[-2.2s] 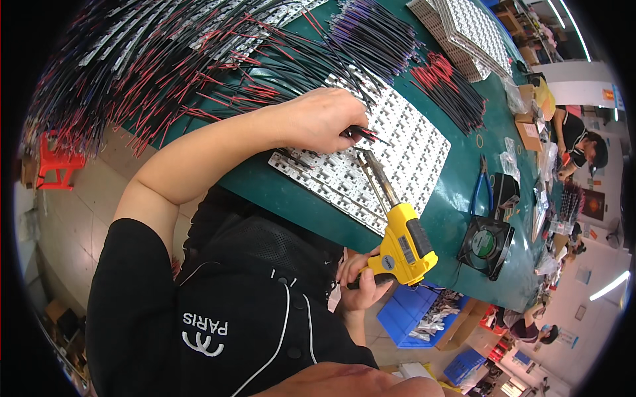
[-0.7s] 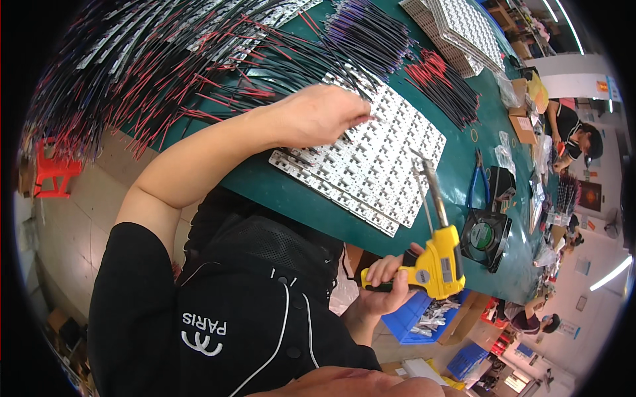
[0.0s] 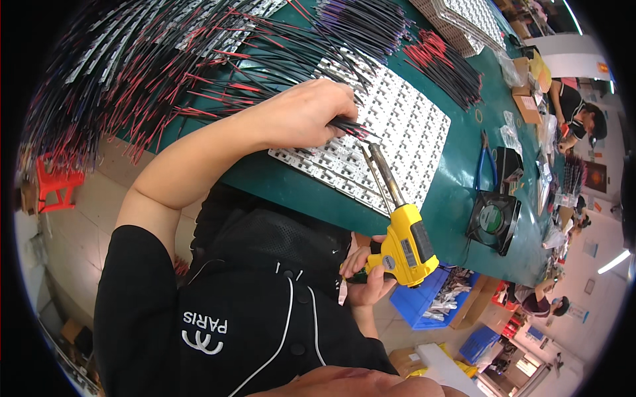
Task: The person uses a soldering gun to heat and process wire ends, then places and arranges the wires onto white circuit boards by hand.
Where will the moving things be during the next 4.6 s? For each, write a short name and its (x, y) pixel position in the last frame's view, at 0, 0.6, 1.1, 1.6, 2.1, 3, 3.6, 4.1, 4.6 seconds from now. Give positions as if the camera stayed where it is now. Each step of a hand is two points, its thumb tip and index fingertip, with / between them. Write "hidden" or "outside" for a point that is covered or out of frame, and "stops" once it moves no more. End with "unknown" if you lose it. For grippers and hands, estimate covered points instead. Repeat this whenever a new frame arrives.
yellow soldering gun: (406, 245) (408, 246) (402, 237) (407, 244) (397, 241) (420, 256) (400, 254) (388, 251) (397, 252)
handful of black wires with red ends: (348, 127) (353, 134) (352, 132) (350, 129) (353, 130) (355, 99) (340, 138) stops
left hand: (340, 130)/(349, 119) (338, 137)/(345, 125) (339, 136)/(342, 123) (340, 136)/(340, 125) (344, 135)/(342, 125) (345, 101)/(376, 93) (331, 147)/(337, 135) stops
right hand: (378, 264)/(377, 236) (380, 266)/(378, 241) (371, 260)/(369, 242) (376, 263)/(374, 242) (368, 261)/(366, 246) (393, 273)/(389, 241) (370, 274)/(368, 252) (358, 270)/(359, 251) (368, 273)/(371, 246)

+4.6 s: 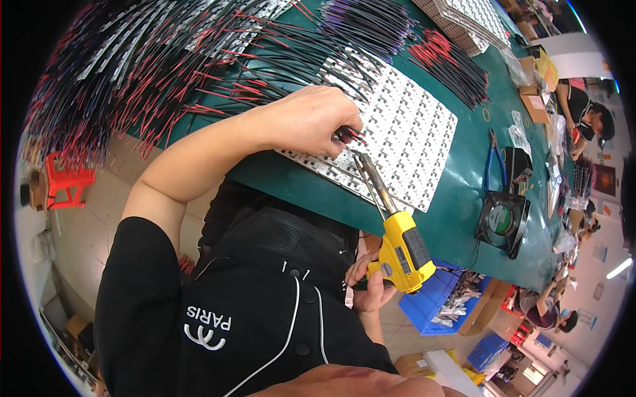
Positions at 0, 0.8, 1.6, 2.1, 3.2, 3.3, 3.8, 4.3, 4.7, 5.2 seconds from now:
yellow soldering gun: (403, 251) (414, 256) (409, 261) (398, 261) (402, 262) (404, 262) (393, 260) (411, 265) (435, 255) (503, 142)
handful of black wires with red ends: (348, 135) (346, 120) (337, 157) (338, 150) (344, 158) (343, 157) (340, 154) (343, 160) (319, 104) (411, 72)
left hand: (338, 141)/(342, 131) (338, 132)/(343, 128) (334, 162)/(345, 153) (332, 155)/(336, 146) (327, 152)/(329, 149) (326, 150)/(329, 149) (323, 153)/(336, 146) (327, 150)/(331, 148) (301, 92)/(335, 90) (414, 82)/(400, 67)
right hand: (373, 272)/(377, 245) (384, 275)/(384, 248) (380, 280)/(379, 251) (366, 281)/(371, 252) (371, 280)/(374, 244) (376, 282)/(377, 248) (362, 281)/(373, 253) (382, 284)/(380, 259) (411, 272)/(405, 247) (495, 163)/(478, 142)

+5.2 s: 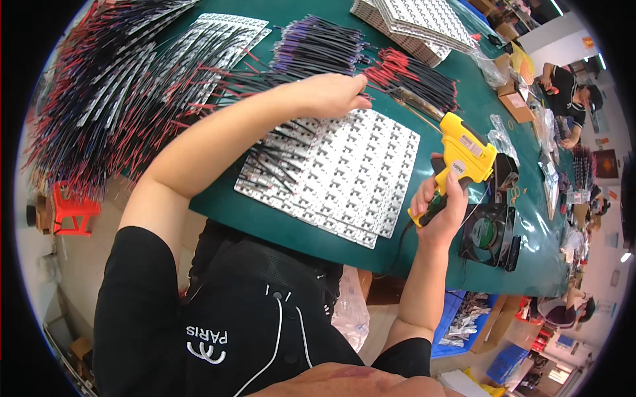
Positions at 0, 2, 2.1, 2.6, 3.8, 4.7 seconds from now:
yellow soldering gun: (464, 149) (436, 164) (434, 165) (434, 163) (444, 164) (431, 172)
left hand: (368, 105)/(354, 93) (345, 104)/(346, 95) (347, 103)/(348, 93) stops
right hand: (456, 173)/(439, 155) (418, 188)/(410, 179) (415, 191)/(409, 183) (415, 189)/(409, 184) (430, 185)/(413, 171) (412, 195)/(400, 186)

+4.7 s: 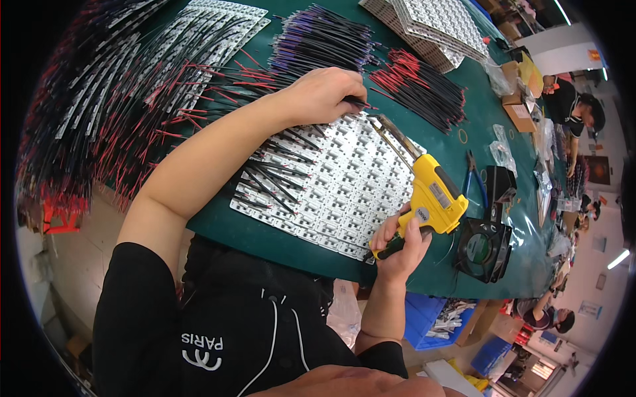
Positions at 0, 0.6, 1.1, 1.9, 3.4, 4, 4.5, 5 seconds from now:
yellow soldering gun: (436, 195) (431, 191) (433, 198) (434, 210) (425, 206) (428, 209) (424, 207) (436, 216)
handful of black wires with red ends: (357, 102) (360, 107) (361, 107) (351, 104) (350, 111) (348, 110) (355, 116) (349, 110)
left hand: (355, 111)/(361, 102) (354, 110)/(361, 104) (353, 110)/(360, 104) (353, 111)/(355, 99) (345, 119)/(346, 112) (349, 120)/(349, 110) stops

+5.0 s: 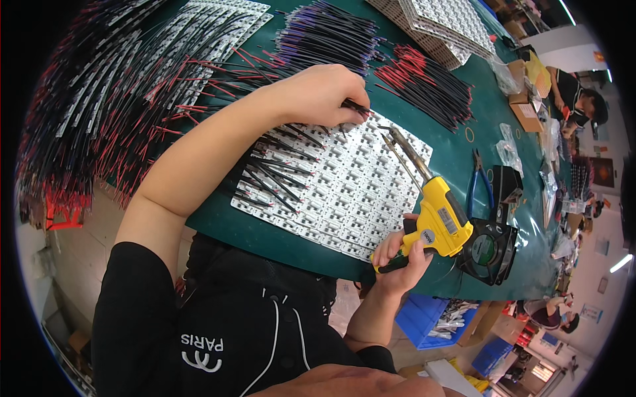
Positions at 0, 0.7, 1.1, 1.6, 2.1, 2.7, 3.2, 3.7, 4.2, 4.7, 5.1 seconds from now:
yellow soldering gun: (442, 216) (446, 222) (443, 221) (428, 221) (425, 219) (427, 226) (423, 224) (441, 243) (438, 254) (437, 254) (439, 260)
handful of black wires with red ends: (355, 106) (356, 110) (357, 112) (358, 115) (358, 117) (358, 119) (363, 125) (354, 122) (353, 110) (355, 110) (360, 91)
left hand: (357, 117)/(356, 108) (361, 31)/(382, 26) (350, 124)/(350, 117) (349, 128)/(347, 119) (348, 128)/(348, 120) (350, 129)/(352, 122) (352, 129)/(354, 122) (359, 116)/(356, 113) (341, 129)/(342, 117) (344, 115)/(341, 109) (352, 94)/(352, 86)
right hand: (423, 240)/(409, 215) (424, 243)/(413, 216) (420, 245)/(410, 217) (402, 243)/(398, 228) (396, 243)/(395, 228) (401, 250)/(396, 232) (395, 248)/(393, 232) (414, 264)/(408, 236) (415, 273)/(406, 245) (410, 275)/(404, 245) (415, 279)/(407, 251)

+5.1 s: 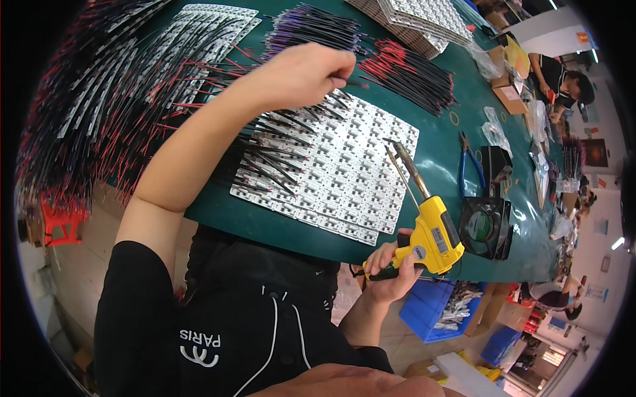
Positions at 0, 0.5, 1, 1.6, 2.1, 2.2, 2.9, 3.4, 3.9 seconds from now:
yellow soldering gun: (435, 235) (430, 229) (418, 220) (417, 217) (408, 212) (407, 212) (414, 219) (407, 218) (420, 226)
handful of black wires with red ends: (345, 80) (338, 119) (332, 123) (335, 127) (343, 126) (343, 126) (340, 128) (345, 124) (347, 130)
left hand: (338, 83)/(337, 77) (336, 121)/(343, 117) (332, 124)/(336, 119) (330, 128)/(334, 123) stops
right hand: (414, 255)/(403, 230) (410, 249)/(398, 225) (393, 241)/(387, 216) (392, 240)/(385, 220) (382, 234)/(379, 221) (381, 234)/(379, 221) (388, 241)/(384, 221) (381, 240)/(377, 227) (391, 247)/(388, 228)

